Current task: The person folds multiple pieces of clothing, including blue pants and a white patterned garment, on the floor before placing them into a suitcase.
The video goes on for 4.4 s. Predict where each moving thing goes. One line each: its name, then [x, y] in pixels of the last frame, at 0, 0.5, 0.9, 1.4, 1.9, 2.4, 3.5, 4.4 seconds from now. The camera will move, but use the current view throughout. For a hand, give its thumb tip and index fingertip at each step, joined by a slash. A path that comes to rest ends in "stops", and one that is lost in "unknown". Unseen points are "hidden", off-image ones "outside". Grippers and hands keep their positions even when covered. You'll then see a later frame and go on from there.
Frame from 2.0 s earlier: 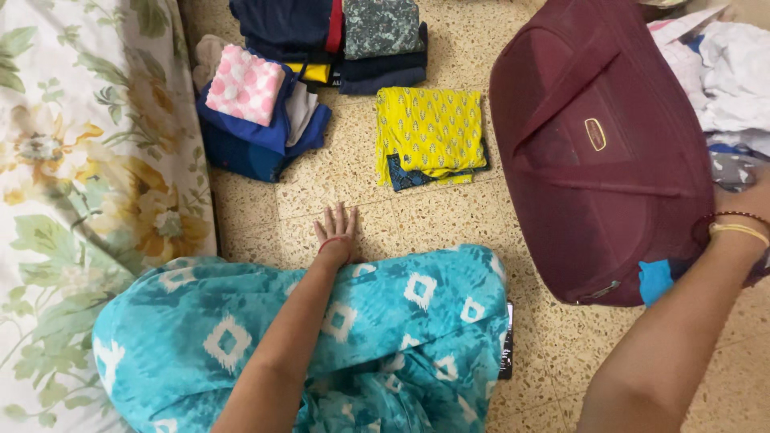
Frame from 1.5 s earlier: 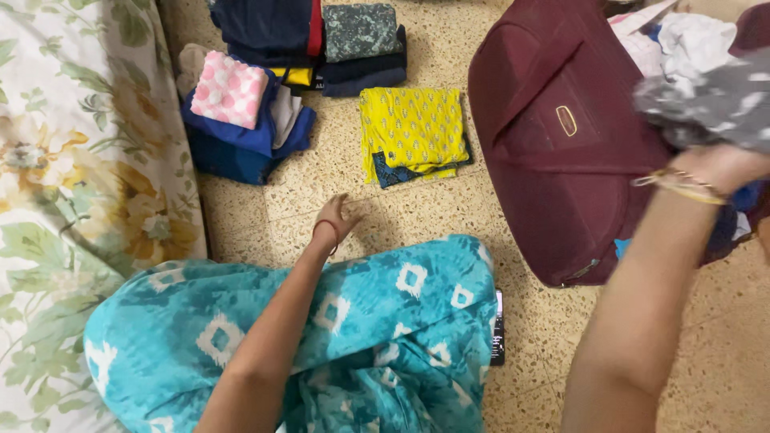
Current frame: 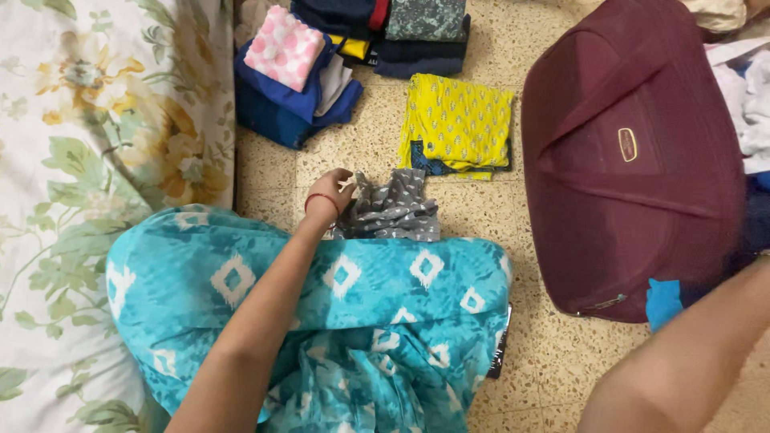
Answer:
grey garment with white pattern: [390, 209] [364, 210] stops
royal blue shorts: hidden hidden [397, 192] [378, 188] [372, 173] [450, 200] [602, 120] [448, 183]
left hand: [355, 186]/[349, 175] [366, 174]/[368, 167] [331, 138]/[361, 142] [350, 162]/[360, 118] [371, 125]/[404, 45] [397, 113]/[404, 88] [275, 60]/[269, 59] [371, 44]/[360, 39]

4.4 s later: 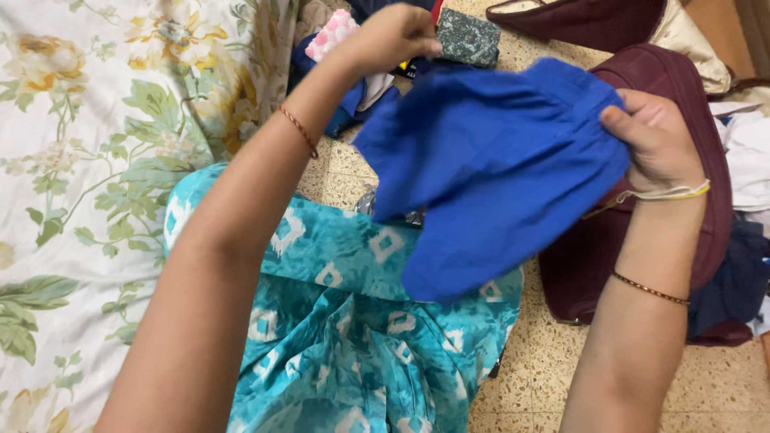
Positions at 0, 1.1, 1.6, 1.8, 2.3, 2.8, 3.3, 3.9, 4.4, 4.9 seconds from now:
royal blue shorts: [493, 168] [460, 141] [400, 159] [399, 163] [405, 158] [410, 170] [410, 171] [390, 134] [452, 110] [450, 112]
left hand: [442, 48]/[431, 43] [369, 135]/[380, 157] [334, 122]/[332, 128] [349, 142]/[338, 146] [403, 180]/[400, 146] [416, 252]/[421, 215] [416, 241]/[417, 215] [443, 166]/[434, 124] [431, 22]/[444, 25] [415, 21]/[404, 6]
right hand: [599, 113]/[586, 112] [537, 86]/[523, 61] [464, 197]/[466, 195] [460, 189]/[468, 182] [472, 177]/[482, 160] [475, 174]/[482, 150] [473, 179]/[494, 161] [474, 142]/[491, 101] [502, 148]/[508, 125] [536, 128]/[550, 98]

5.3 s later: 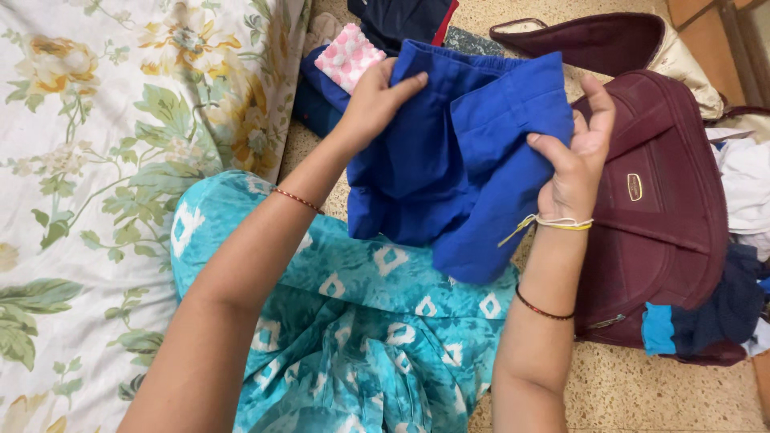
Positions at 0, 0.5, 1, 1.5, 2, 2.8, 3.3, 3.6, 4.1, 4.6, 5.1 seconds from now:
royal blue shorts: [457, 150] [452, 124] [486, 136] [473, 168] [446, 154] [421, 163] [417, 145] [417, 145] [412, 152] [415, 162] [426, 134]
left hand: [427, 80]/[426, 79] [403, 43]/[398, 42] [401, 14]/[411, 14] [390, 9]/[412, 28] [492, 57]/[475, 46] [421, 124]/[433, 101] [431, 109]/[435, 105] [418, 87]/[433, 108] [422, 141]/[435, 113] [411, 130]/[430, 107] [377, 117]/[382, 96]
right hand: [532, 139]/[582, 85] [545, 116]/[552, 114] [553, 124]/[564, 102] [542, 148]/[544, 125] [474, 123]/[493, 90] [439, 170]/[461, 155] [411, 158]/[461, 123] [432, 149]/[435, 142] [421, 152]/[449, 129] [408, 195]/[420, 165] [489, 180]/[494, 175]

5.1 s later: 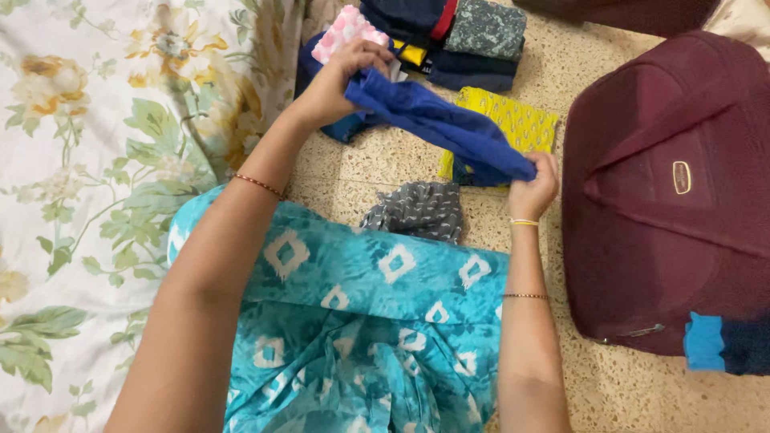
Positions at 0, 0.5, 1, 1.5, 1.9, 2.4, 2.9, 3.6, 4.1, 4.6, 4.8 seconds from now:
royal blue shorts: [439, 123] [437, 176] [435, 183] [432, 183] [428, 186] [430, 180] [439, 186] [433, 186] [433, 190] [407, 167] [407, 165]
left hand: [383, 111]/[387, 87] [360, 166]/[358, 162] [372, 172]/[358, 169] [366, 171]/[349, 177] [371, 177]/[351, 167] [383, 166]/[361, 144] [428, 196]/[419, 164] [417, 209]/[415, 169] [395, 190]/[380, 184] [391, 161]/[374, 157] [400, 166]/[384, 150]
right hand: [512, 166]/[518, 161] [496, 203]/[493, 196] [492, 182]/[506, 191] [504, 183]/[516, 176] [409, 187]/[426, 160] [399, 184]/[410, 159] [389, 209]/[392, 185] [441, 179]/[441, 174] [421, 190]/[432, 173] [403, 181]/[403, 169] [405, 182]/[407, 175]

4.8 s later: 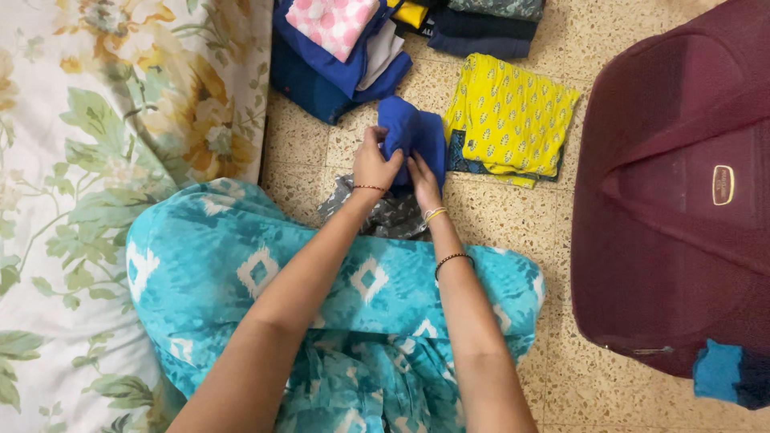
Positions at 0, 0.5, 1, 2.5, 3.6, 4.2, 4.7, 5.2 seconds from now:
left hand: [402, 149]/[382, 130] [393, 144]/[372, 115] [419, 175]/[404, 123] [442, 192]/[445, 134] [395, 164]/[381, 129] [404, 175]/[390, 136] [371, 139]/[357, 140] [390, 148]/[385, 152]
right hand: [409, 159]/[412, 149] [411, 161]/[411, 154] [422, 159]/[424, 148] [373, 213]/[380, 190] [376, 196]/[395, 196] [428, 164]/[452, 159] [431, 160]/[449, 160] [440, 162]/[443, 150]

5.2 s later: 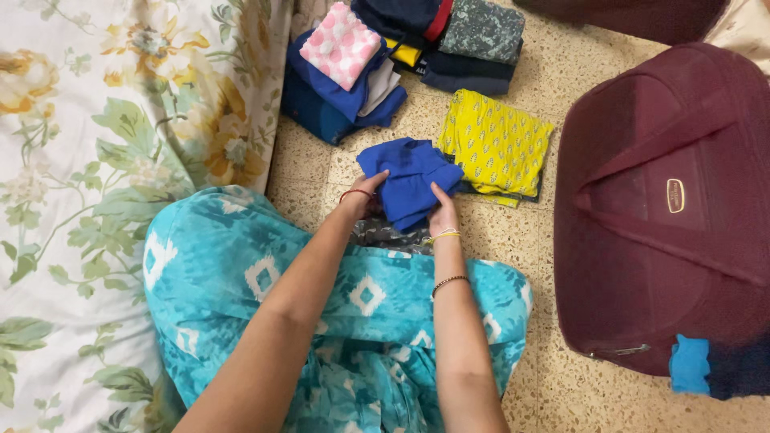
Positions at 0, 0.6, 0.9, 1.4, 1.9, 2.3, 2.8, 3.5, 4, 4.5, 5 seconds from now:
grey garment with white pattern: [390, 235] [390, 235] [390, 235] [390, 235] [390, 235] [390, 235] [390, 235] [390, 235] [390, 235] [390, 235] [371, 204]
royal blue shorts: [409, 178] [424, 164] [424, 171] [395, 180] [409, 178] [399, 170] [399, 169] [478, 139] [511, 126] stops
left hand: [386, 173]/[380, 178] [392, 164]/[380, 140] [396, 183]/[389, 165] [376, 158]/[364, 151] [385, 186]/[398, 150] [366, 177]/[381, 138] [382, 173]/[387, 163] [407, 253]/[407, 206] [403, 258]/[410, 209] [401, 227]/[414, 201] [401, 219]/[409, 205]
right hand: [432, 184]/[433, 175] [448, 185]/[441, 170] [454, 180]/[442, 168] [413, 191]/[431, 165] [431, 182]/[439, 164] [402, 202]/[422, 168] [394, 199]/[410, 163] [492, 160]/[503, 147] [499, 180]/[504, 150] [451, 203]/[493, 165] [468, 188]/[491, 163]

